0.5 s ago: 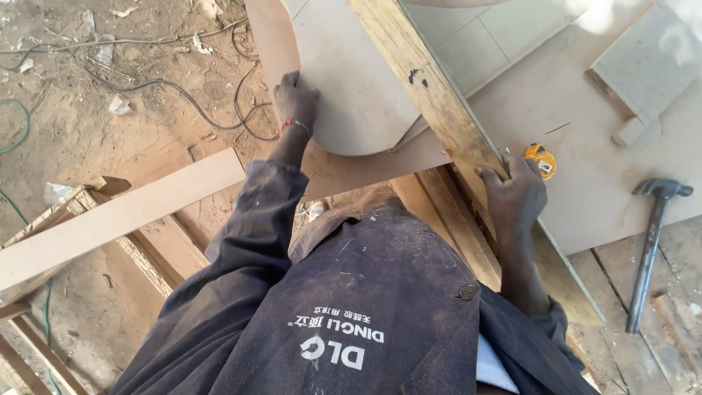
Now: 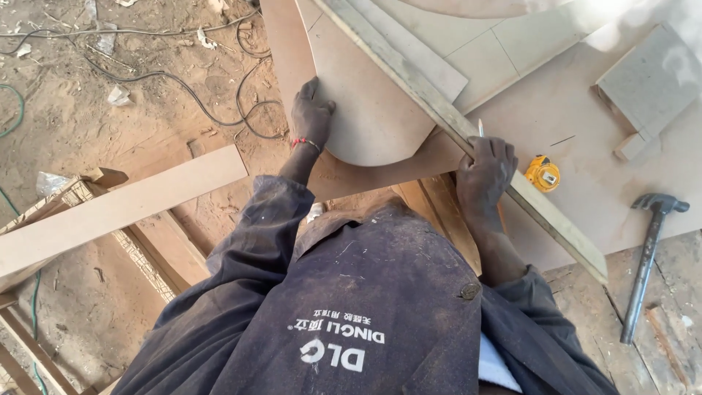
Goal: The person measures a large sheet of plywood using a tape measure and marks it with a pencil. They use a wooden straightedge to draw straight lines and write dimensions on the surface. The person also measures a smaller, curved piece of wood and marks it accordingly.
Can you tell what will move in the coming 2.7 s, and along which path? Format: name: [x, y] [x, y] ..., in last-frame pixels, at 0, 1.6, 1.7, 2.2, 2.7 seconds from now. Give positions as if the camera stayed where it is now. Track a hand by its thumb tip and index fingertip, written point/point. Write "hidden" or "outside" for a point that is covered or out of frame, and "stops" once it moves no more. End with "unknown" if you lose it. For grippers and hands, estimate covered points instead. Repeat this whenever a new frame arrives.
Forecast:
long wooden straightedge: [439, 112] [399, 70] [397, 63] [405, 69] [404, 71]
curved plywood piece: [367, 88] [400, 117] stops
left hand: [331, 104]/[315, 81] [320, 23]/[314, 30] [318, 23]/[309, 28] [331, 41]/[316, 38] [330, 40]/[317, 39]
right hand: [471, 156]/[473, 146] [487, 133]/[480, 146] stops

